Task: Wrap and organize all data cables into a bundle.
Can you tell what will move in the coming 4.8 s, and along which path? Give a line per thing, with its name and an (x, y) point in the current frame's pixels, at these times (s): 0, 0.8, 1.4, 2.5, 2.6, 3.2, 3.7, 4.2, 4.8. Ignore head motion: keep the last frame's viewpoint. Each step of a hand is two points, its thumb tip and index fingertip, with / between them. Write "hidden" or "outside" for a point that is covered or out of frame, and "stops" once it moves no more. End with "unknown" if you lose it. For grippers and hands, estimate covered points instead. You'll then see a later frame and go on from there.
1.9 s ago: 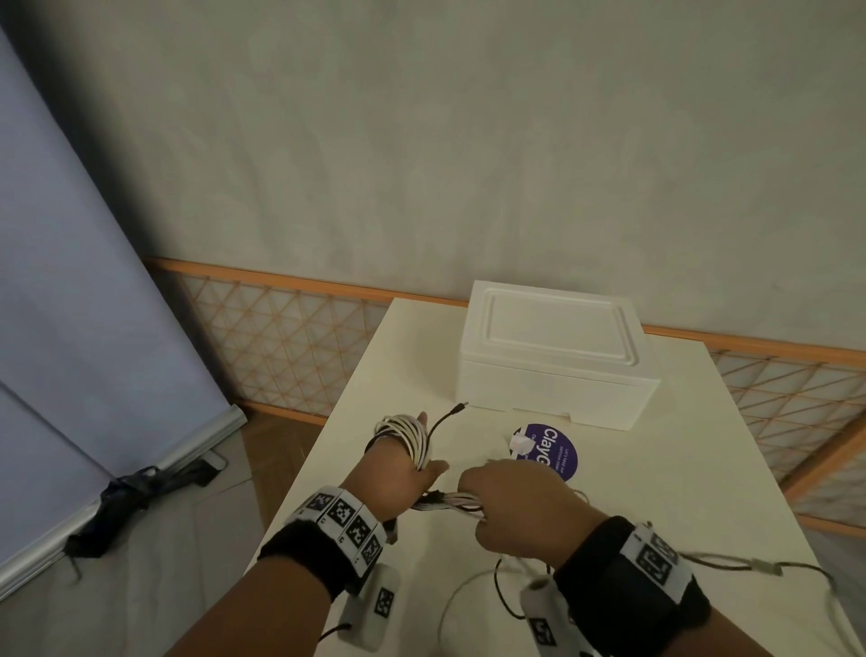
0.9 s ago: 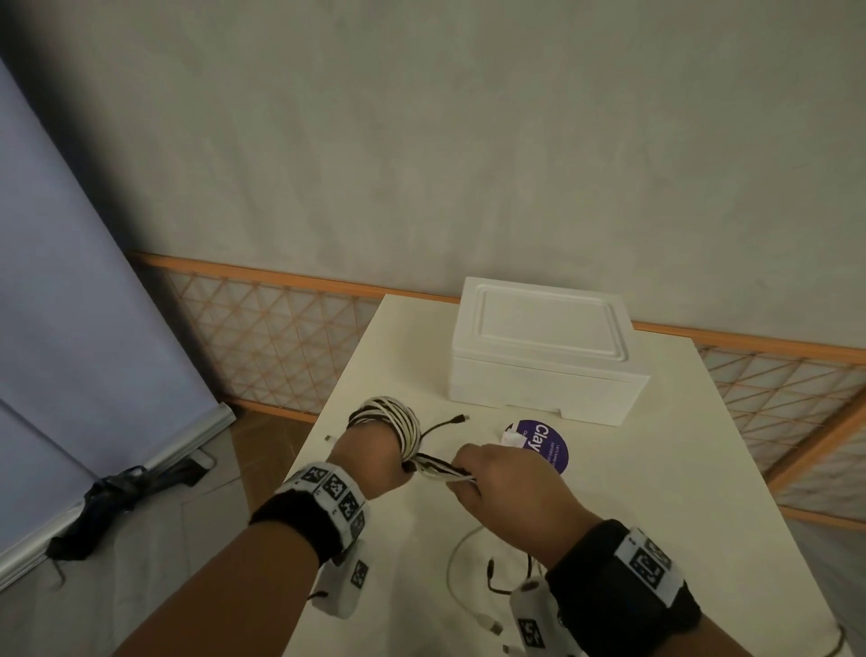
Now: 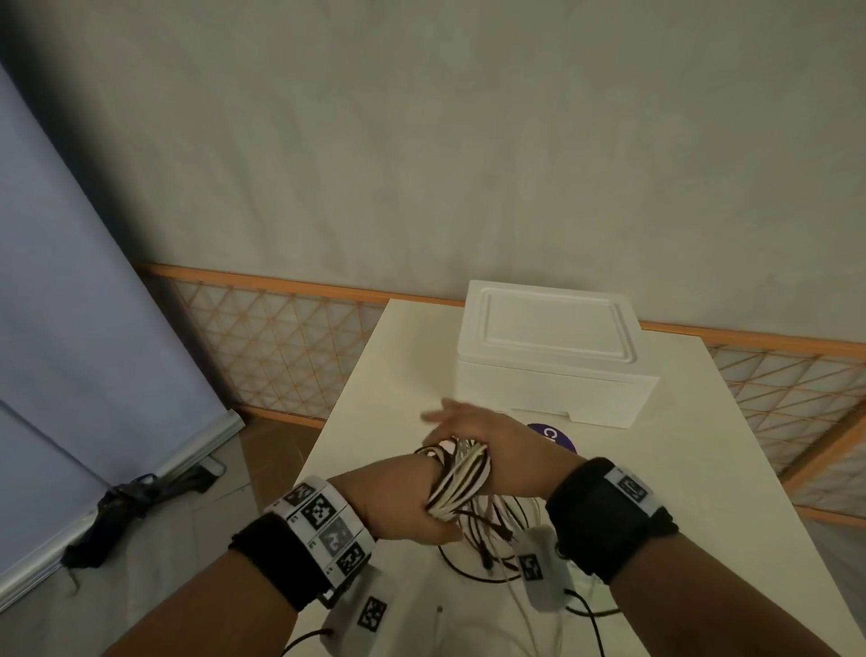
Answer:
bundle of black and white data cables: (460, 485) (417, 432) (392, 435) (458, 487) (465, 484) (453, 480) (438, 482) (443, 460) (430, 475)
left hand: (466, 527)/(459, 516) (415, 459)/(408, 460) (404, 463)/(390, 459) (500, 522)/(472, 522) (505, 520)/(482, 518) (493, 489)/(523, 448) (476, 456)/(485, 406) (479, 470)/(473, 412) (472, 478)/(439, 479)
right hand: (445, 488)/(420, 433) (446, 478)/(449, 452) (430, 479)/(449, 481) (462, 446)/(457, 449) (467, 431)/(462, 439) (455, 461)/(446, 457) (447, 500)/(436, 489) (465, 524)/(473, 536) (485, 508)/(472, 498)

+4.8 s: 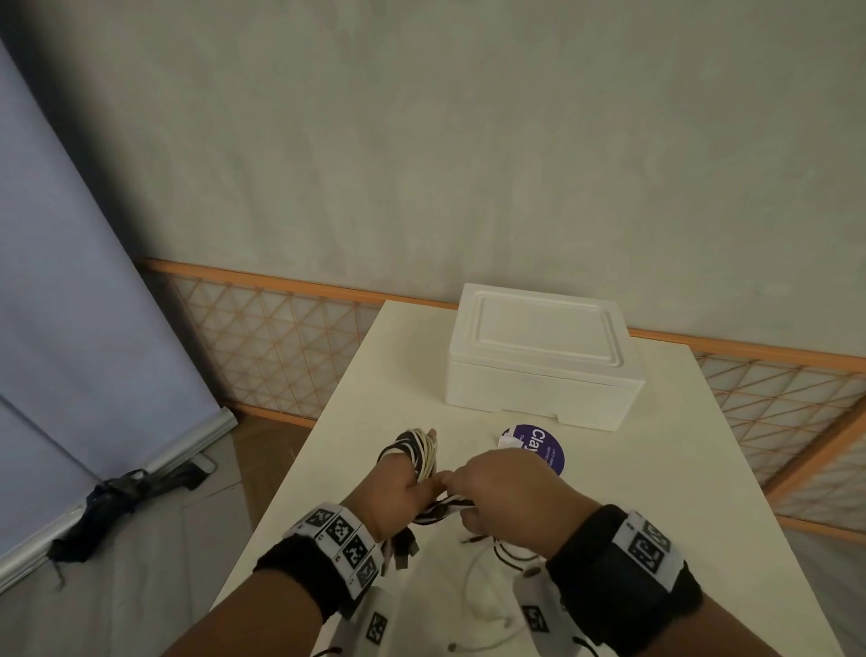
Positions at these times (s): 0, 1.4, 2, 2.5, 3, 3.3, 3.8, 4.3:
bundle of black and white data cables: (417, 467) (455, 484) (415, 440) (419, 428) (428, 474) (433, 453) (441, 445) (453, 464)
left hand: (457, 471)/(426, 472) (469, 511)/(460, 518) (425, 422)/(421, 428) (436, 435)/(424, 436) (441, 482)/(438, 482) (447, 460)/(441, 459) (455, 452)/(453, 452) (478, 477)/(481, 474)
right hand: (469, 499)/(457, 490) (450, 409)/(463, 446) (548, 535)/(548, 515) (538, 399)/(531, 379) (406, 439)/(412, 426) (443, 414)/(443, 421) (465, 431)/(450, 423) (452, 422)/(452, 429)

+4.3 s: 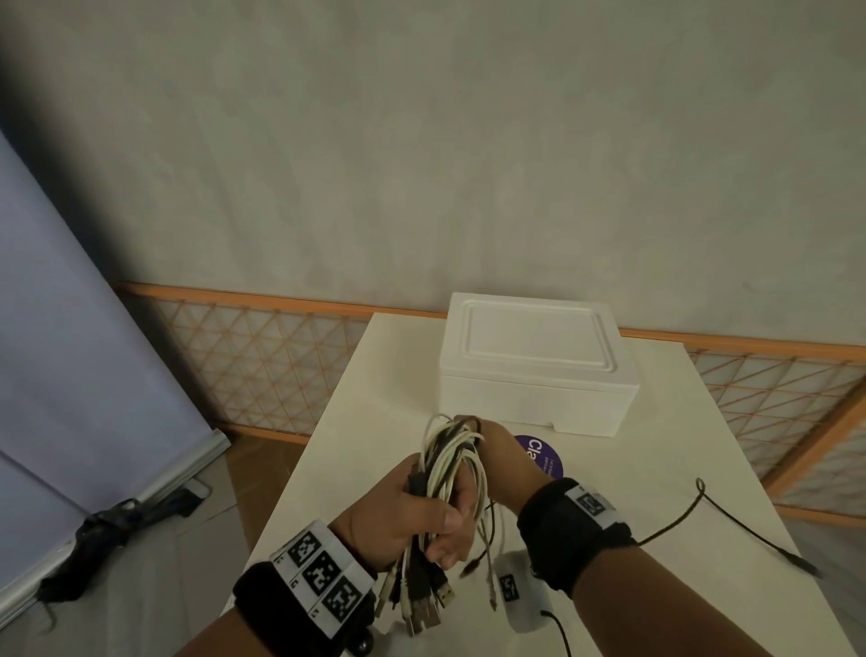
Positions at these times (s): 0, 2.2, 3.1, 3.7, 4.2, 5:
bundle of black and white data cables: (444, 494) (425, 472) (412, 465) (406, 462) (412, 487) (435, 527)
left hand: (469, 513)/(472, 510) (450, 464)/(479, 417) (452, 464)/(447, 405) (453, 473)/(428, 495) (452, 529)/(448, 525) (465, 547)/(462, 554)
right hand: (443, 445)/(442, 454) (447, 459)/(432, 442) (434, 526)/(441, 528) (466, 504)/(459, 494) (434, 485)/(414, 491) (426, 461)/(436, 478)

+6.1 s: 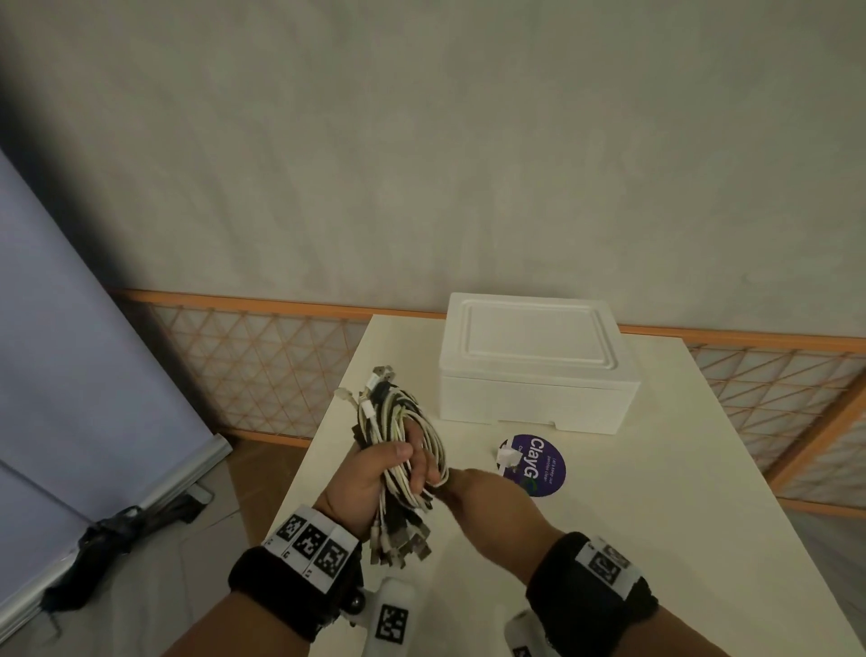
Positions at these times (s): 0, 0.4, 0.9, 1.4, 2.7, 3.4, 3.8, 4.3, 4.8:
bundle of black and white data cables: (396, 458) (376, 460) (410, 516) (427, 507) (443, 474) (445, 481) (407, 481) (418, 484) (429, 439)
left hand: (422, 451)/(426, 448) (409, 456)/(407, 459) (434, 464)/(454, 499) (455, 525)/(456, 520) (459, 463)/(453, 463) (465, 496)/(473, 479) (409, 483)/(410, 489) (415, 471)/(424, 465) (422, 425)/(421, 421)
right hand: (432, 487)/(435, 485) (437, 536)/(455, 528) (426, 454)/(411, 453) (445, 426)/(428, 424) (448, 415)/(464, 447) (447, 427)/(424, 450) (419, 409)/(433, 391) (401, 411)/(428, 448) (437, 431)/(432, 430)

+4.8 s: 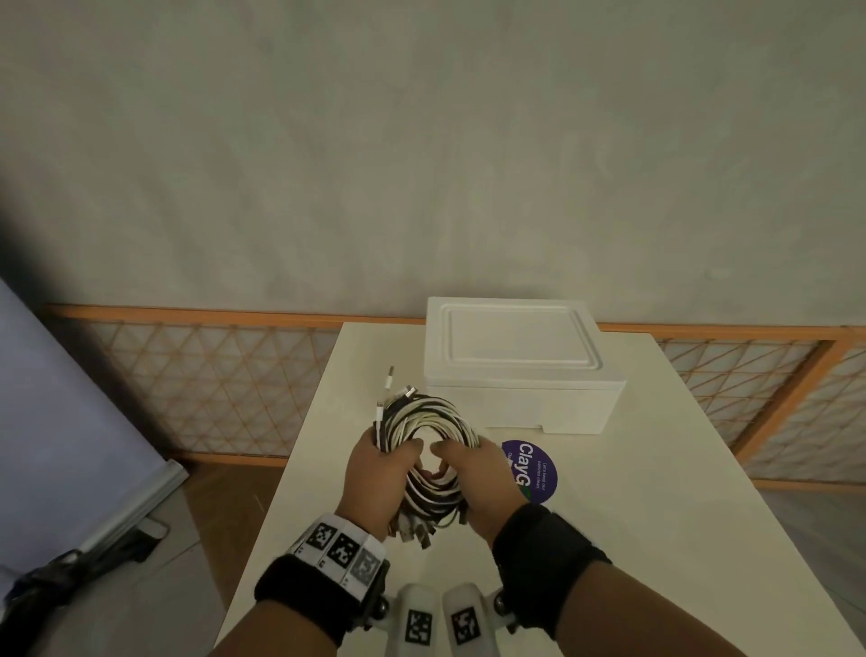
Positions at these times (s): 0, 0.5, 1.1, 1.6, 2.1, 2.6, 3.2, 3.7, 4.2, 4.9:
bundle of black and white data cables: (425, 458) (418, 453) (424, 471) (423, 497) (419, 526) (423, 512) (418, 464) (387, 449) (384, 449) (394, 449)
left hand: (416, 443)/(415, 438) (420, 460)/(426, 459) (421, 468)/(426, 456) (420, 475)/(428, 462) (433, 478)/(427, 469) (421, 504)/(411, 476) (404, 462)/(413, 449) (388, 461)/(382, 476) (395, 448)/(402, 465) (416, 461)/(422, 460)
right hand: (434, 448)/(427, 448) (432, 461)/(432, 454) (436, 464)/(457, 380) (417, 474)/(406, 455) (424, 492)/(400, 425) (431, 474)/(429, 459) (419, 471)/(422, 422) (454, 474)/(434, 459) (419, 483)/(438, 479) (412, 501)/(409, 492)

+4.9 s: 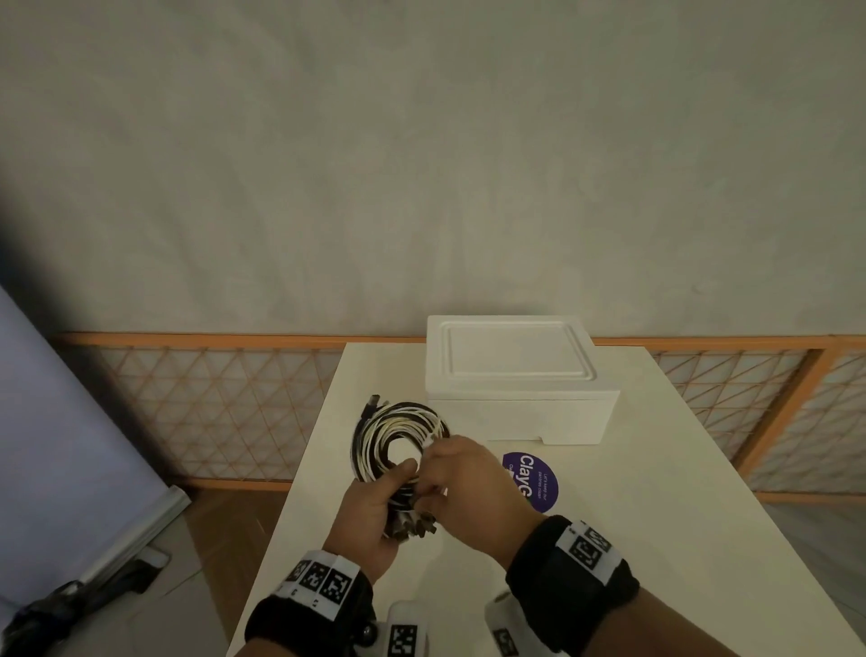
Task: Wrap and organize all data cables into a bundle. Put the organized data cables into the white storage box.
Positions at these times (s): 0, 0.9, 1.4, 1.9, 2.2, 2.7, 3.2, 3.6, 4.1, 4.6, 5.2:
bundle of black and white data cables: (399, 455) (392, 465) (395, 478) (431, 461) (486, 478) (488, 449) (476, 438) (467, 432) (458, 449) (466, 435) (501, 394)
white storage box drawer: (522, 417) (522, 417) (522, 401) (580, 447) stops
left hand: (420, 465)/(426, 467) (416, 477)/(432, 474) (412, 494)/(421, 483) (447, 485)/(454, 475) (509, 492)/(501, 451) (480, 475)/(475, 450) (463, 430)/(466, 423) (475, 444)/(475, 429) (453, 454)/(459, 461) (467, 437)/(470, 411) (496, 454)/(464, 423)
right hand: (418, 504)/(414, 496) (450, 443)/(457, 438) (515, 433)/(516, 433) (535, 515)/(535, 518) (477, 466)/(440, 407) (486, 446)/(479, 406) (482, 426)/(486, 407) (477, 440)/(467, 433) (469, 468)/(466, 450) (467, 437)/(442, 449) (510, 401)/(504, 393)

